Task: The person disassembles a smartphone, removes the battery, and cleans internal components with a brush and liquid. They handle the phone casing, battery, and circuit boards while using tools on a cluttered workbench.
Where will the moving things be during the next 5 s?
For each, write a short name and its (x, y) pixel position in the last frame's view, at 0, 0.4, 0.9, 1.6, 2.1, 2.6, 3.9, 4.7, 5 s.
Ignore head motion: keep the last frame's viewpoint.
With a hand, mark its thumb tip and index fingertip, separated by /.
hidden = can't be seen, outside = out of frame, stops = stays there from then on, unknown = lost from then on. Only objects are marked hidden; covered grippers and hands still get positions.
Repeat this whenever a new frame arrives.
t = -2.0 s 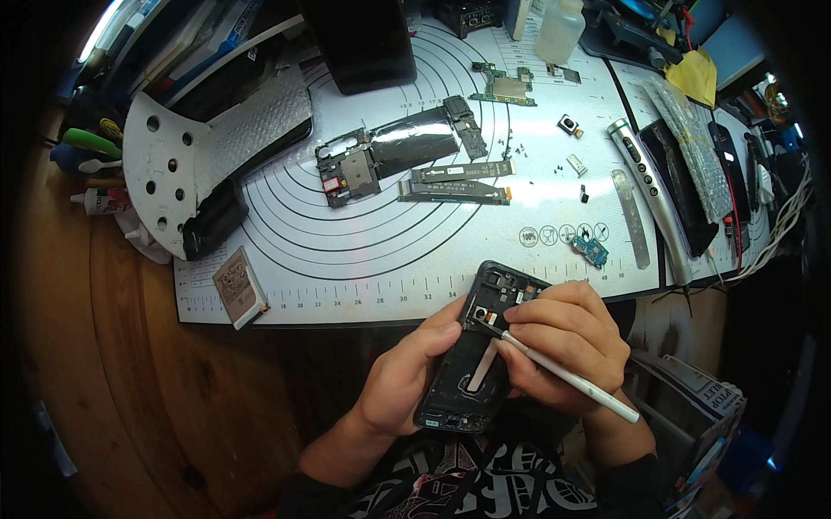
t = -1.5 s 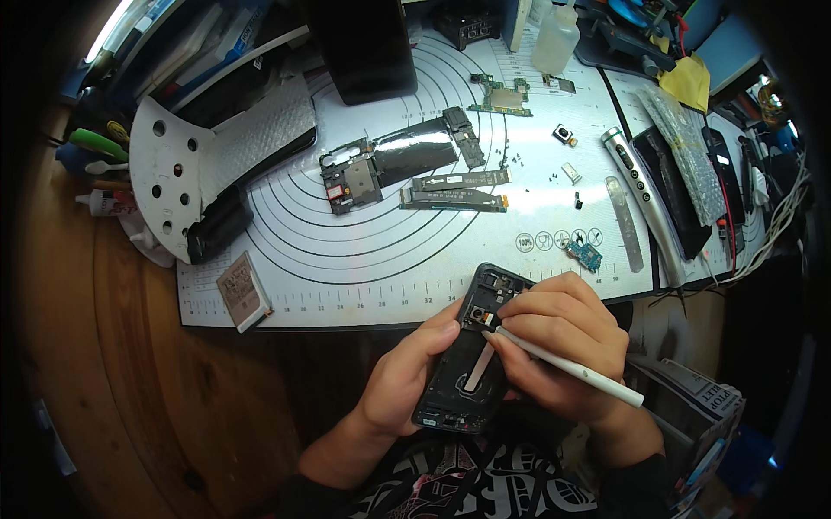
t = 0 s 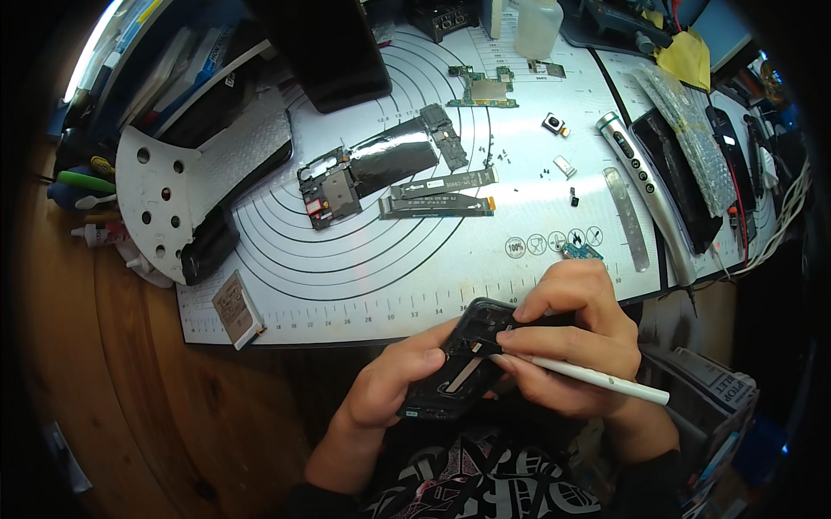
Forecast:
black smartphone frame: (464, 359) (466, 359) (465, 359) (465, 373) (477, 389) (477, 389) (479, 380) (476, 394) (477, 395)
white-handled craft knife: (579, 372) (569, 382) (564, 394) (580, 362) (596, 421) (591, 423) (598, 313) (587, 424) (585, 425)
left hand: (433, 349)/(496, 328) (432, 353)/(493, 328) (434, 353)/(493, 325) (434, 365)/(498, 338) (431, 382)/(510, 351) (437, 388)/(496, 341) (448, 366)/(514, 332) (434, 388)/(501, 344) (438, 387)/(502, 342)
right hand: (513, 357)/(509, 337) (505, 362)/(501, 340) (505, 366)/(501, 336) (506, 373)/(504, 349) (543, 405)/(540, 386) (524, 401)/(532, 391) (537, 341)/(527, 337) (520, 400)/(530, 394) (521, 401)/(530, 393)

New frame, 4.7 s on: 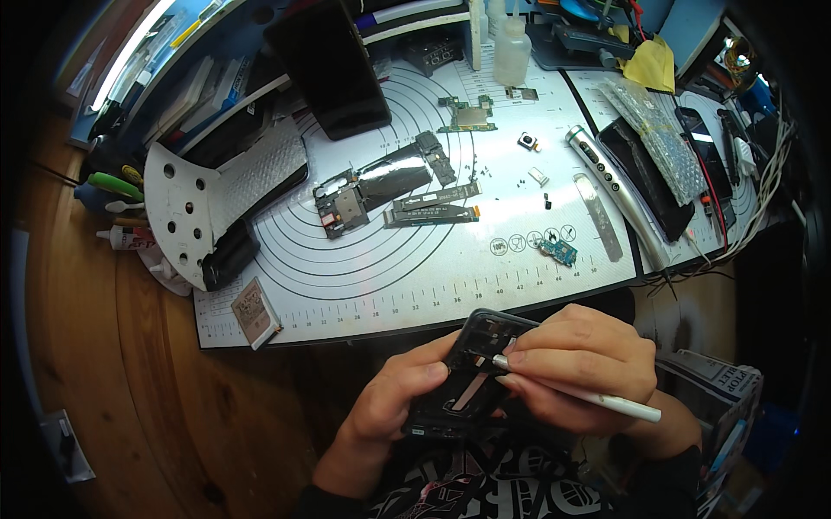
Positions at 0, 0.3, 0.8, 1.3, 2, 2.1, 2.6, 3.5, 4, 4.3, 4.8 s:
black smartphone frame: (473, 376) (473, 376) (470, 366) (471, 385) (469, 379) (471, 375) (471, 375) (407, 323) (415, 313) stops
white-handled craft knife: (571, 388) (570, 388) (546, 400) (578, 327) (573, 384) (557, 409) (573, 323) (611, 331) (551, 344) (532, 328) (515, 318)
left hand: (435, 366)/(494, 335) (438, 365)/(495, 332) (438, 361)/(485, 322) (445, 375)/(503, 347) (432, 368)/(496, 340) (435, 366)/(490, 332) (443, 359)/(501, 334) (401, 323)/(432, 267) (389, 301)/(433, 269) (384, 300)/(426, 269) (434, 356)/(436, 265)
right hand: (510, 372)/(516, 360) (510, 373)/(515, 359) (500, 368)/(504, 354) (524, 362)/(520, 348) (512, 375)/(515, 358) (507, 377)/(510, 366) (518, 350)/(516, 338) (584, 336)/(585, 312) (543, 349)/(538, 331) (546, 348)/(531, 325) (537, 335)/(520, 318)

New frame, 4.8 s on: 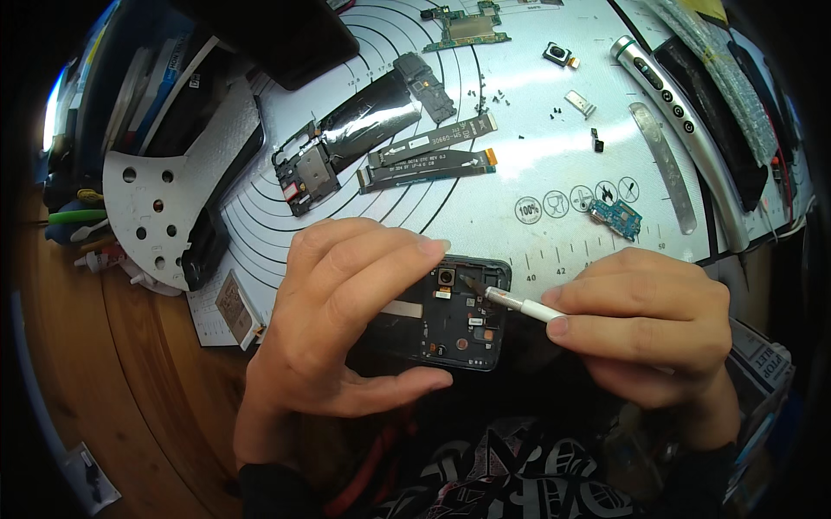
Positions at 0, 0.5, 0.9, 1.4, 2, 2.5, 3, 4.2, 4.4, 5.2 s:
black smartphone frame: (410, 310) (409, 310) (410, 309) (409, 309) (408, 309) (406, 309) (406, 310) (441, 338) (441, 338) (390, 325)
white-handled craft knife: (552, 318) (549, 317) (547, 313) (546, 314) (568, 320) (566, 308) (549, 300) (615, 304) (670, 310) (724, 315)
small square camera module: (445, 280) (445, 280) (445, 280) (445, 280) (445, 280) (440, 283) (439, 284) hidden hidden (553, 159)
left hand: (442, 361)/(431, 247) (451, 358)/(434, 278) (445, 361)/(438, 276) (442, 351)/(434, 272) (438, 346)/(433, 264) (434, 348)/(435, 263) (444, 372)/(437, 266) (454, 190)/(550, 138) (528, 166)/(626, 131) (394, 350)/(403, 235)
right hand: (581, 340)/(558, 324) (576, 340)/(554, 325) (578, 336)/(556, 318) (574, 340)/(555, 322) (571, 336)/(561, 310) (575, 325)/(561, 302) (583, 318)/(564, 296) (625, 310)/(623, 290) (680, 325)/(686, 303) (728, 349)/(739, 314)

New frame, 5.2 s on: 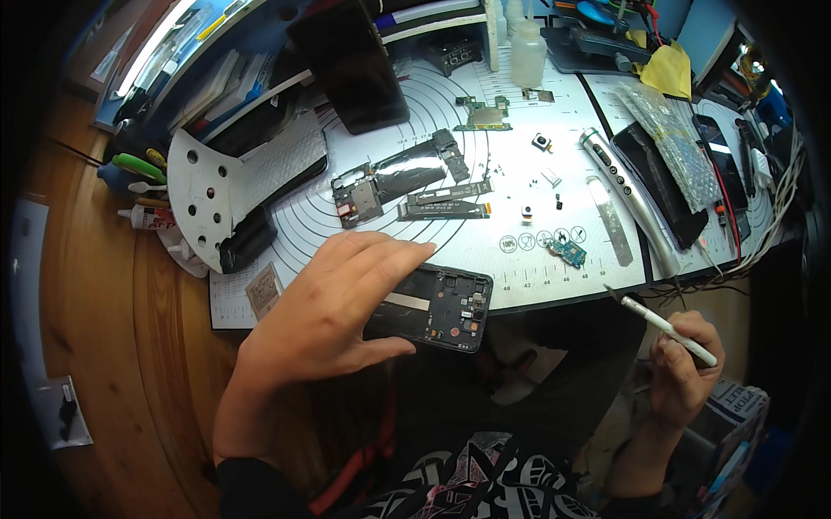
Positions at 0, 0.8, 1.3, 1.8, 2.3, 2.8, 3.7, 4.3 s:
black smartphone frame: (413, 304) (429, 330) (451, 408) (467, 400) (469, 383) stops
white-handled craft knife: (662, 326) (588, 351) (559, 357) (649, 351) (574, 364) (548, 376) (540, 376) (590, 386)
left hand: (402, 338)/(429, 248) (409, 361)/(433, 276) (451, 400)/(462, 318) (465, 365)/(477, 305) (474, 358)/(486, 329) (470, 354)/(481, 332) (470, 353)/(482, 330) (475, 350)/(488, 329)
right hand: (669, 351)/(676, 324) (563, 364)/(549, 352) (532, 370)/(507, 360) (693, 327)/(621, 323) (528, 358)/(535, 337) (506, 355)/(504, 335) (501, 360)/(502, 337) (531, 347)/(528, 327)

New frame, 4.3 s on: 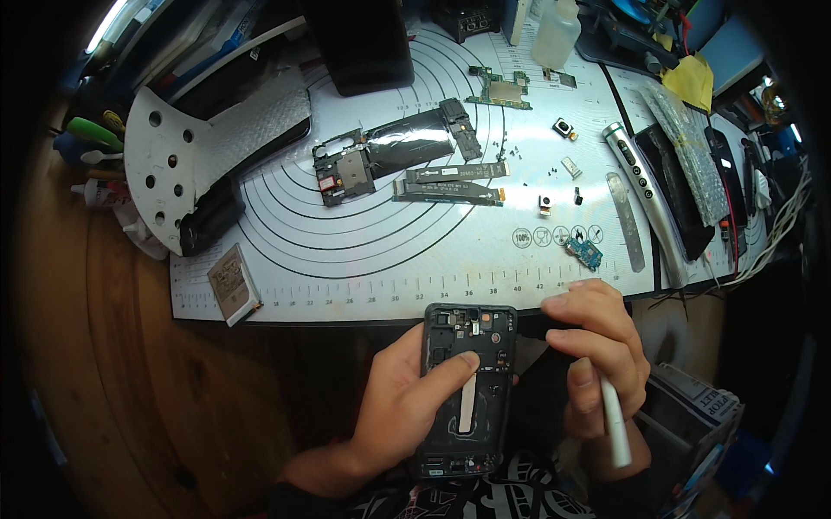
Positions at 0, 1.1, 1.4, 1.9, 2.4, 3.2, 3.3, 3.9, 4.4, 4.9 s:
white-handled craft knife: (609, 402) (512, 398) (514, 398) (513, 403) (499, 417) (516, 383) (514, 383) (540, 385) (569, 243) (590, 226)
small black flex-cable component: (486, 320) hidden hidden hidden hidden hidden hidden (492, 319) (524, 223) (514, 209)
left hand: (477, 354)/(490, 330) (477, 350)/(488, 339) (480, 350)/(490, 336) (481, 351)/(492, 335) (483, 347)/(495, 329) (478, 351)/(491, 338) (478, 351)/(491, 338) (480, 349)/(492, 331) (477, 354)/(495, 325) (453, 365)/(474, 331)
right hand: (544, 356)/(545, 336) (512, 351)/(497, 320) (516, 351)/(499, 319) (522, 356)/(501, 322) (518, 365)/(496, 332) (511, 338)/(497, 312) (512, 336)/(496, 310) (510, 339)/(498, 317) (546, 247)/(541, 224) (564, 213)/(558, 192)

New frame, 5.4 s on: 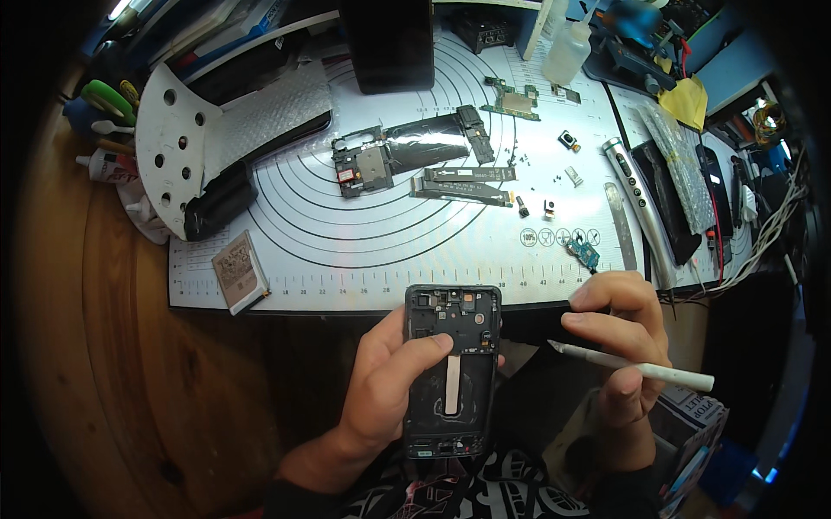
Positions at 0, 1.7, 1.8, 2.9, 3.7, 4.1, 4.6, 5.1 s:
black smartphone frame: (452, 371) (448, 306) (448, 305) (453, 306) (455, 299) (479, 318) (515, 349) (572, 328)
white-handled craft knife: (630, 366) (599, 117) stops
translucent squeeze bottle with needle tip: (567, 53) (546, 192) (546, 189) (596, 86) (589, 95) stops
left hand: (444, 337)/(469, 304) (409, 364)/(371, 246) (410, 364)/(371, 245) (407, 364)/(364, 249) (401, 357)/(363, 243) unknown
right hand: (616, 383)/(573, 312) (558, 214)/(529, 185) (556, 213)/(527, 185) (591, 99)/(598, 65) (650, 103)/(629, 84) (594, 184)/(571, 162) (600, 172)/(574, 156) (595, 157)/(563, 152)

